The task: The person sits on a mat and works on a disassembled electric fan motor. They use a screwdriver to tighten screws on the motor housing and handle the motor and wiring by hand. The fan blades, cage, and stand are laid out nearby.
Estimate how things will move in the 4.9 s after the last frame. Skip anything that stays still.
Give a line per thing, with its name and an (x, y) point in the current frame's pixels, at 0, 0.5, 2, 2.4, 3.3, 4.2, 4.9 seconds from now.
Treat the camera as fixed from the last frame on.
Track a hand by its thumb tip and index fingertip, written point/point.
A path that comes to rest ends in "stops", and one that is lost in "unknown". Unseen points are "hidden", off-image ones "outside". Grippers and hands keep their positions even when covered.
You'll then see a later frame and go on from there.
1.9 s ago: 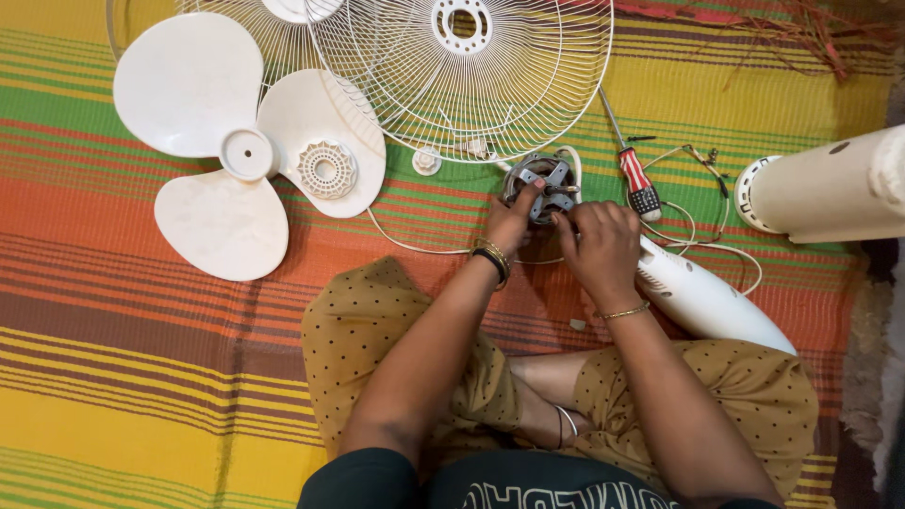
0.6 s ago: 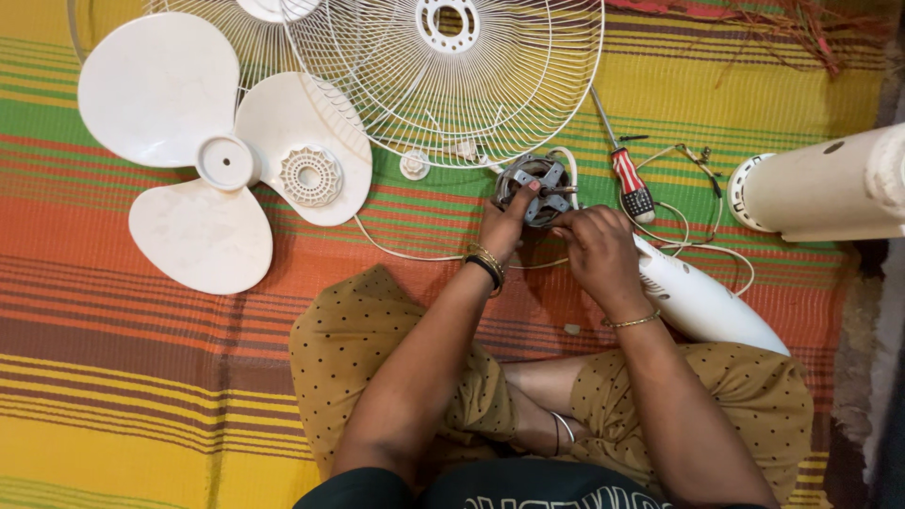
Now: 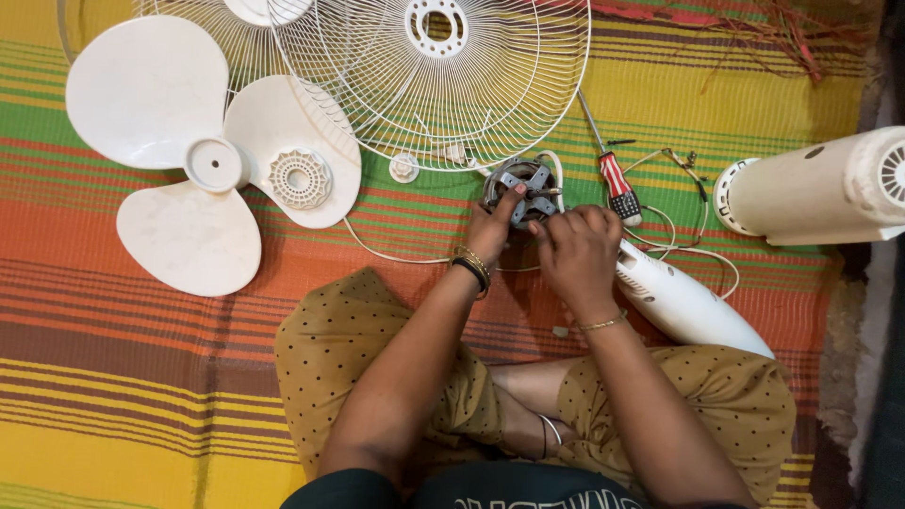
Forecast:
left hand: (521, 189)/(495, 198) (523, 188)/(499, 195) (524, 191)/(497, 200) (524, 188)/(494, 195) (522, 188)/(514, 189) (524, 185)/(494, 193) (526, 186)/(492, 198)

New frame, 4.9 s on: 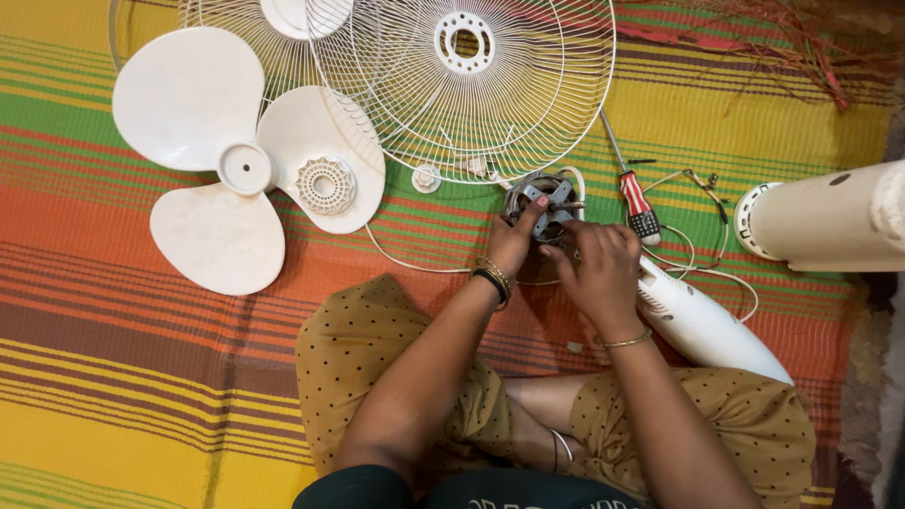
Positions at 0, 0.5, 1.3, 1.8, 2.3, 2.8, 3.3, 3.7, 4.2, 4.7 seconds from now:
left hand: (545, 200)/(511, 211) (543, 199)/(516, 207) (540, 199)/(531, 201) (539, 202)/(534, 202) (544, 200)/(534, 206) (544, 200)/(529, 201) (545, 201)/(539, 205) (543, 199)/(526, 205) (543, 198)/(514, 198) (543, 194)/(536, 189)
right hand: (549, 248)/(570, 231) (555, 250)/(561, 242) (547, 241)/(570, 244) (546, 256)/(560, 233) (552, 245)/(562, 241) (546, 247)/(573, 249) (557, 248)/(566, 245) (556, 248)/(562, 241) (551, 243)/(571, 229) (546, 239)/(568, 234)

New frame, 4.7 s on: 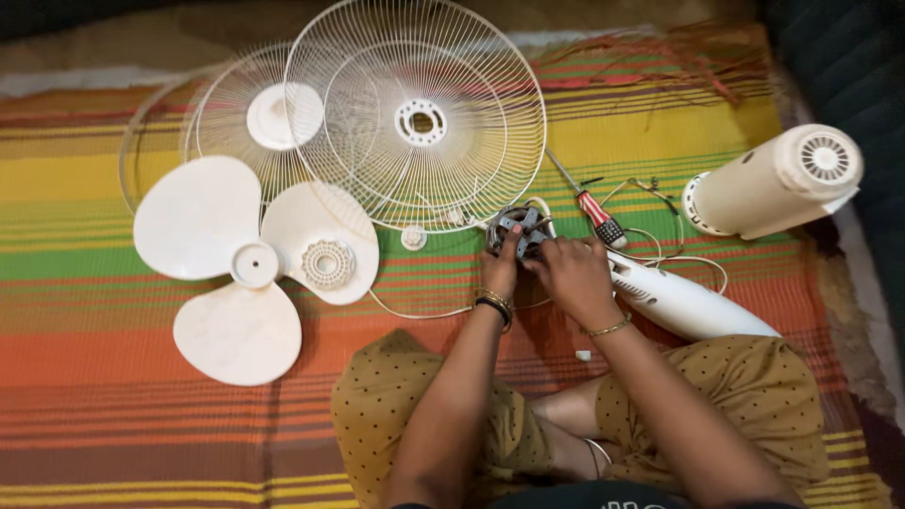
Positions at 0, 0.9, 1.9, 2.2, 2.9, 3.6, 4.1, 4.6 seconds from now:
right hand: (531, 263)/(549, 254) (529, 261)/(538, 239) (534, 259)/(542, 248) (531, 262)/(548, 247) (534, 254)/(546, 250) (534, 255)/(542, 234) (543, 258)/(538, 246) (533, 252)/(548, 248)

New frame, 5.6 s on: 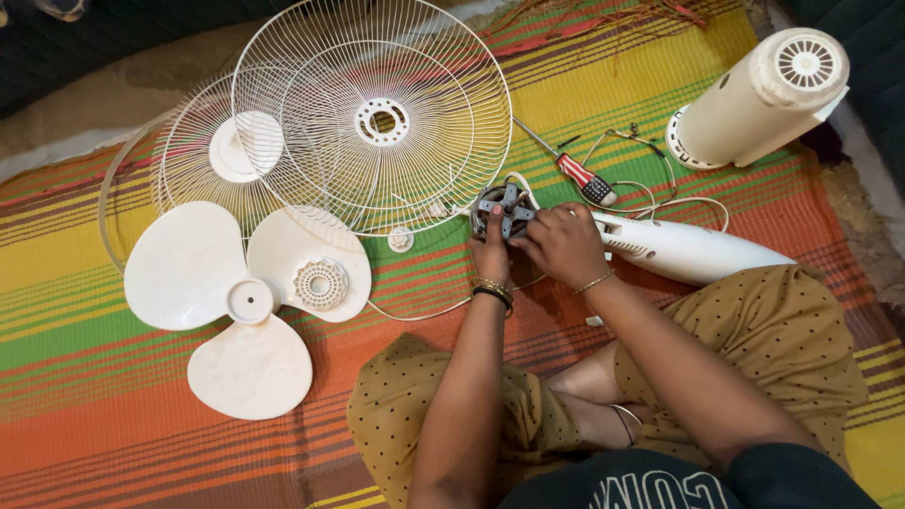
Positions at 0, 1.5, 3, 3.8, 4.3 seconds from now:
left hand: (498, 208)/(500, 217) (459, 237)/(483, 220) (464, 234)/(473, 230) stops

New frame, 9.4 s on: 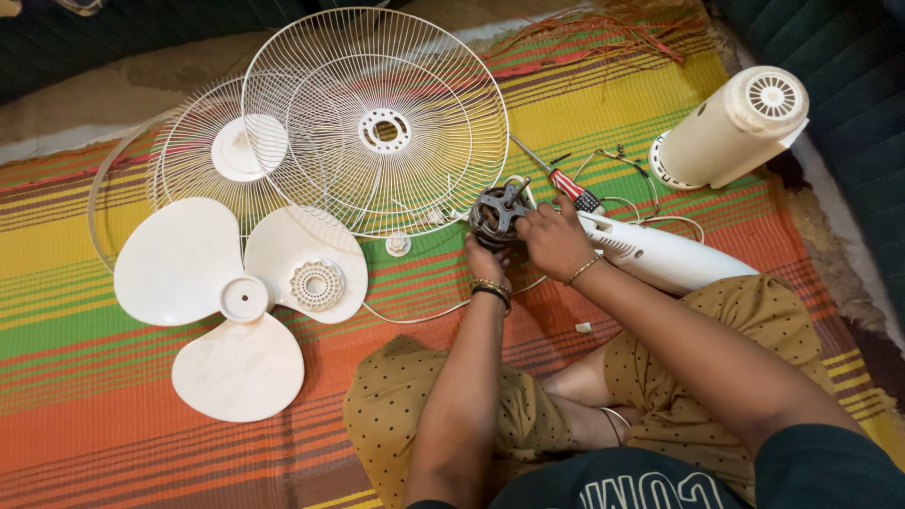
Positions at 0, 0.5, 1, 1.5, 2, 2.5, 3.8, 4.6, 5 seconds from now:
grey metal fan motor: (501, 218) (500, 215) (497, 217) (497, 217) (499, 215) (493, 247) (520, 253) (498, 275) (491, 278)
white tapered fan stand neck: (666, 260) (666, 260) (666, 260) (666, 260) (684, 261) (689, 263) (718, 279) (646, 274) (631, 274)
left hand: (467, 233)/(487, 228) (466, 233)/(485, 229) (464, 234)/(481, 230) (464, 234)/(485, 229) (469, 235)/(484, 230) (456, 249)/(483, 230) (509, 281)/(490, 269) (485, 285)/(485, 293) (477, 278)/(482, 290)
right hand: (527, 233)/(525, 230) (522, 232)/(523, 228) (525, 234)/(522, 230) (527, 238)/(523, 234) (573, 246)/(580, 197) (581, 282)/(587, 243) (626, 285)/(623, 242) (583, 256)/(579, 244) (564, 252)/(561, 236)

